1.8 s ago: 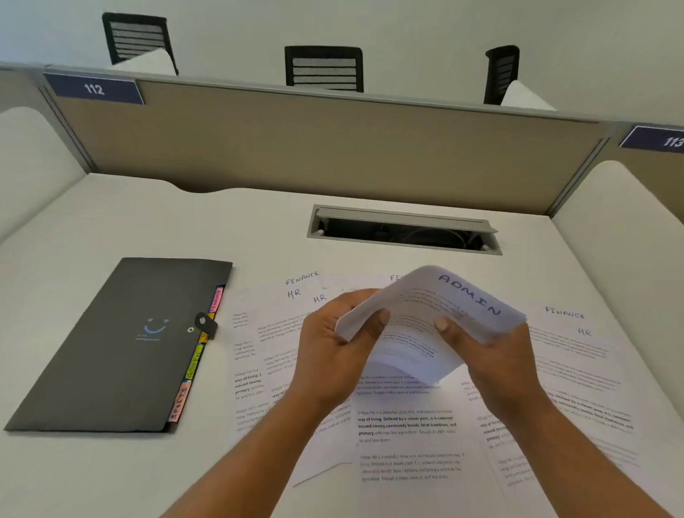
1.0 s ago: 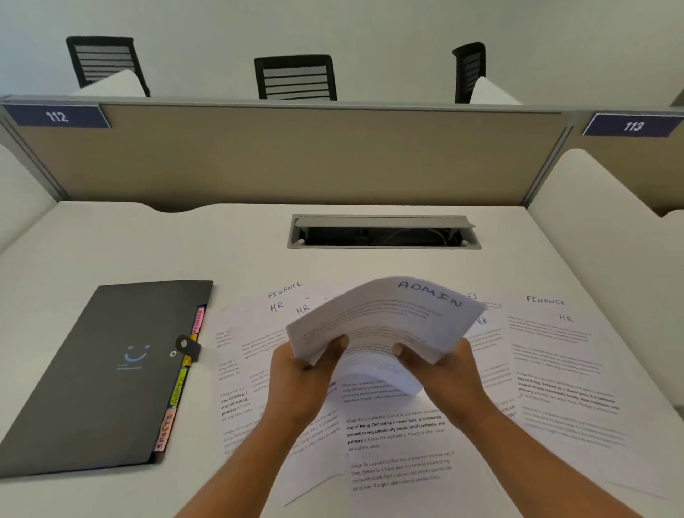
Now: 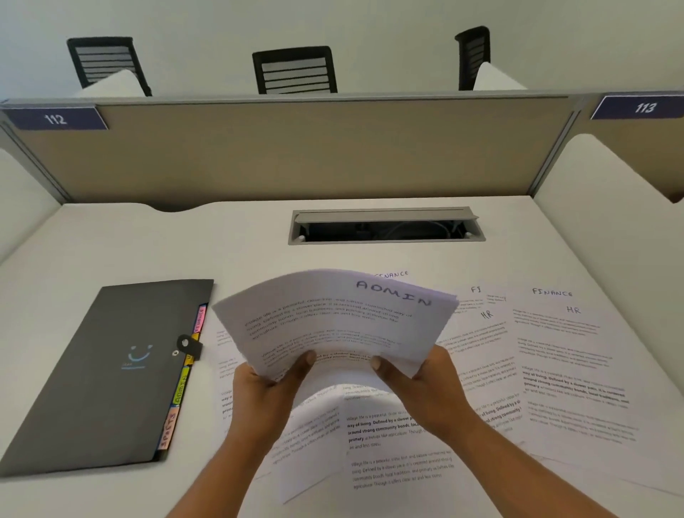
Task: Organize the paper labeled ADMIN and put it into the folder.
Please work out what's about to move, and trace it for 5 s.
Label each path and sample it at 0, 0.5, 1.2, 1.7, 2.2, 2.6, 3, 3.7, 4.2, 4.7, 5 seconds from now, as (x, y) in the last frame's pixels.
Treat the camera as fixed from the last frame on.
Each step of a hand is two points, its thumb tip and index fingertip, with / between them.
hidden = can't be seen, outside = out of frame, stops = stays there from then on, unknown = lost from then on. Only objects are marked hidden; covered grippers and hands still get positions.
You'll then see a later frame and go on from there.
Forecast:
stack of papers labeled ADMIN: (337, 331) (305, 346) (280, 393) (290, 392) (285, 389) (288, 381) (279, 383) (275, 382) (268, 375) (256, 376) (232, 375)
dark gray folder with colored tabs: (115, 370) (115, 370) (115, 370) (115, 370) (115, 370) (105, 372) (82, 372) (87, 371) (81, 367) (80, 377) (72, 378)
left hand: (312, 360)/(303, 340) (292, 372)/(285, 362) (249, 400)/(256, 388) (153, 409)/(136, 392) (176, 387)/(137, 365) (145, 399)/(140, 359) (115, 380)/(121, 369) (115, 402)/(143, 343) (108, 404)/(108, 353) (88, 406)/(123, 364) (75, 407)/(98, 398)
right hand: (374, 357)/(371, 337) (361, 380)/(349, 371) (323, 384)/(317, 387) (318, 389)/(316, 386) (313, 386)/(310, 384) (317, 379)/(315, 376) (307, 380)/(305, 378) (307, 379)/(305, 375) (301, 372)/(298, 368) (293, 369)/(286, 364) (274, 357)/(266, 354)

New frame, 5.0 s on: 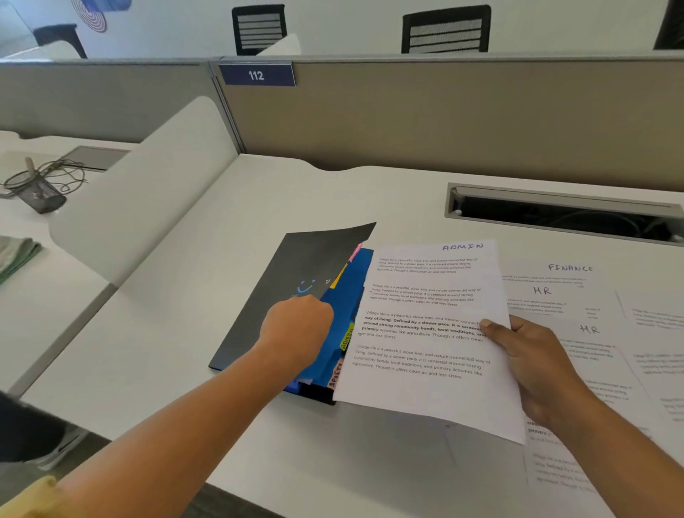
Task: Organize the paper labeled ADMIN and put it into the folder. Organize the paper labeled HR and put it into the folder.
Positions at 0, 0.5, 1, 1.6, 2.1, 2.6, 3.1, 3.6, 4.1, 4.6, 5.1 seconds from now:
stack of papers labeled ADMIN: (430, 331) (409, 315) (406, 303) (384, 310) (375, 296) (370, 283) (377, 270) hidden hidden hidden hidden
dark gray folder with colored tabs: (289, 299) (316, 303) (316, 302) (318, 304) (320, 298) (320, 292) (329, 290) (321, 298) stops
left hand: (295, 323)/(308, 321) (334, 329)/(342, 324) (343, 329)/(348, 319) (343, 319)/(351, 314) (359, 323)/(354, 302) (351, 312)/(348, 299) (363, 308)/(357, 293) (354, 317)/(356, 300) (375, 350)/(351, 307) (358, 344)/(330, 308) (455, 379)/(426, 337)
right hand: (480, 324)/(468, 319) (453, 295)/(444, 293) (451, 279)/(445, 288) (397, 325)/(413, 299) (370, 316)/(386, 288) (365, 323)/(377, 291) (366, 330)/(366, 299) (413, 329)/(413, 321) (498, 375)/(505, 352) (501, 390)/(523, 352) (557, 407)/(574, 369)

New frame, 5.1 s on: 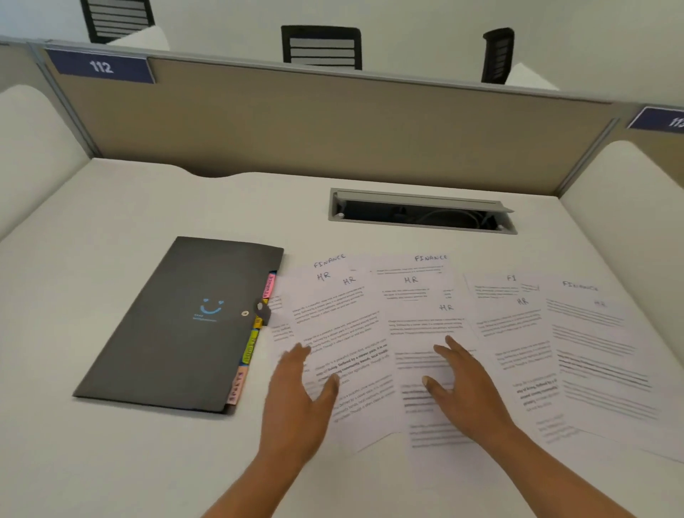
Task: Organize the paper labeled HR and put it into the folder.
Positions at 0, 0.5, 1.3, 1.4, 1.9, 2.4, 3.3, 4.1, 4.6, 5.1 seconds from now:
printed sheet labeled HR: (438, 379) (438, 379) (450, 389) (450, 391) (445, 390) (438, 389) (416, 380) (422, 383) (420, 383) (414, 374)
printed sheet labeled HR: (604, 368) (604, 368) (604, 368) (604, 368) (586, 374) (581, 371) (471, 406) (474, 415) stops
printed sheet labeled HR: (524, 368) (524, 368) (524, 368) (524, 368) (524, 368) (524, 368) (529, 374) (526, 393) (530, 386) (540, 360)
left hand: (334, 374)/(306, 339) (427, 386)/(390, 374) (422, 376)/(430, 378) (419, 379)/(427, 380) (419, 372)/(428, 375) (409, 371)/(415, 377) (386, 365)/(392, 364) (390, 368)/(397, 368) (392, 366)/(397, 365) (383, 358)/(389, 356)
right hand: (423, 379)/(434, 343) (472, 416)/(485, 362) (520, 368)/(533, 342) (557, 361)/(575, 345) (604, 386)/(664, 394) (608, 393)/(623, 390) (577, 375)/(568, 370) (558, 402)/(611, 384) (560, 404)/(594, 388) (586, 364)/(594, 366)

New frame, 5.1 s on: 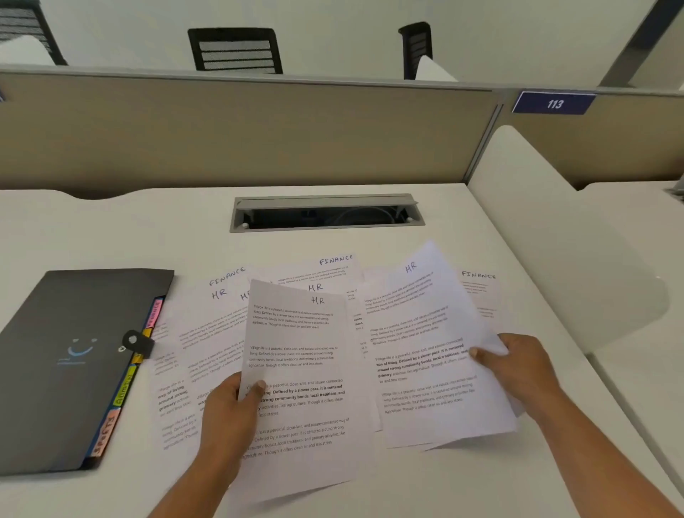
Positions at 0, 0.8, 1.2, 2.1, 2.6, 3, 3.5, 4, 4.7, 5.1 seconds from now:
printed sheet labeled HR: (303, 387) (312, 387) (282, 386) (323, 470) (358, 441) (358, 432) (356, 434) hidden hidden hidden
printed sheet labeled HR: (375, 417) (265, 502) (333, 463) (300, 494) hidden hidden hidden hidden hidden hidden
printed sheet labeled HR: (427, 352) (358, 365) (356, 317) (266, 357) (288, 345) (296, 317) (289, 311) (240, 297) (240, 299) (255, 320)
printed sheet labeled HR: (216, 358) (216, 358) (216, 358) (216, 358) (216, 358) (238, 379) (233, 378) (182, 373) (291, 423) (300, 444)
left hand: (262, 377)/(269, 374) (260, 380)/(263, 382) (233, 389)/(225, 366) (257, 371)/(269, 363) (209, 339)/(199, 331) (181, 328)/(157, 305) (179, 312)/(179, 314) (226, 259)/(235, 252) (257, 296)/(262, 280) (249, 305)/(255, 293)
right hand: (469, 350)/(476, 351) (388, 369)/(377, 381) (435, 327)/(426, 319) (362, 337)/(365, 329) (384, 343)/(379, 338) (391, 340)/(382, 332) (390, 340)/(382, 332) (345, 306)/(338, 297) (345, 298)/(342, 292) (341, 328)/(332, 319)

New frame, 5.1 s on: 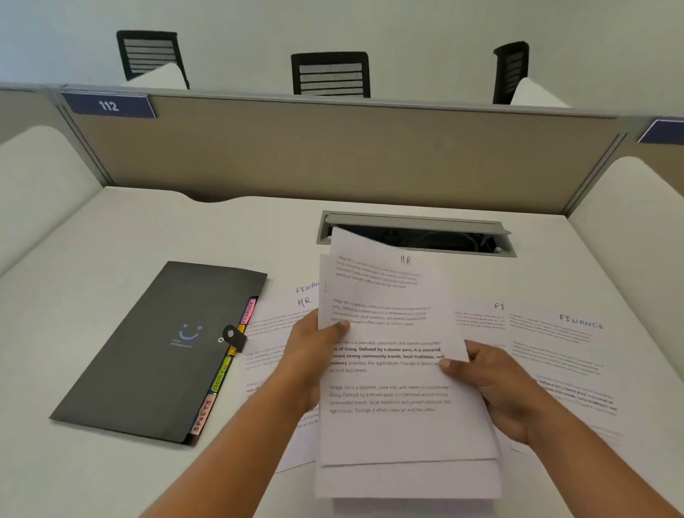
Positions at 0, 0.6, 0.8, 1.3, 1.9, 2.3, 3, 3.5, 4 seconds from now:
dark gray folder with colored tabs: (169, 347) (169, 347) (169, 347) (169, 347) (169, 347) (169, 347) (169, 347) (160, 345) (150, 335)
printed sheet labeled HR: (398, 352) (427, 324) (426, 320) (422, 326) (412, 324) (380, 327) (353, 369) (351, 358) (340, 350)
left hand: (348, 322)/(355, 311) (393, 306)/(389, 276) (383, 304)/(390, 290) (380, 323)/(379, 302) (347, 337)/(350, 322) (319, 340)/(322, 322) (228, 350)/(192, 319) (204, 348)/(216, 317) (201, 363)/(189, 312)
right hand: (438, 362)/(426, 349) (444, 326)/(451, 294) (450, 318)/(463, 286) (434, 345)/(441, 313) (417, 364)/(415, 344) (400, 356)/(394, 350) (384, 369)/(384, 362) (381, 358)/(382, 349) (371, 350)/(369, 342)

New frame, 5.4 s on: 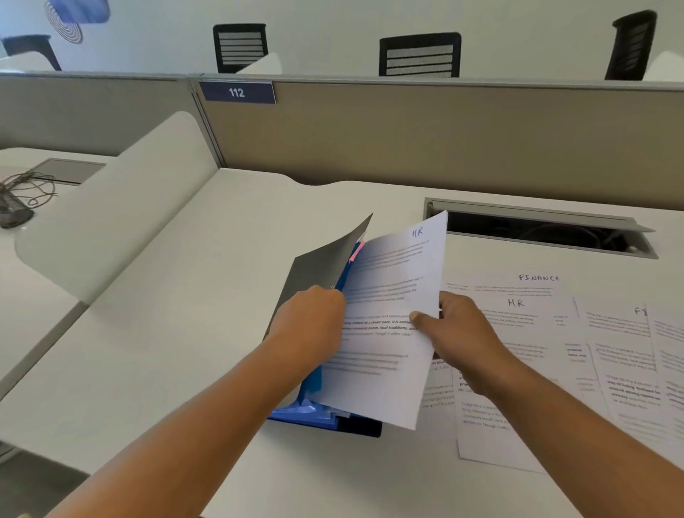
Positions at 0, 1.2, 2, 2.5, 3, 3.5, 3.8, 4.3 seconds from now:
dark gray folder with colored tabs: (310, 290) (305, 294) (308, 296) (295, 328) stops
printed sheet labeled HR: (385, 320) (355, 314) (355, 283) hidden hidden hidden hidden hidden
left hand: (329, 318)/(330, 318) (334, 312)/(328, 300) (338, 313)/(332, 296) (346, 335)/(352, 273) (356, 350)/(331, 318) (469, 401)/(441, 368) (494, 396)/(449, 380) (502, 411)/(464, 401)
right hand: (413, 311)/(403, 301) (371, 318)/(377, 304) (339, 351)/(347, 315) (383, 357)/(385, 342) (483, 392)/(487, 380) (569, 416)/(575, 399) (562, 441)/(583, 394) (570, 440)/(591, 397)

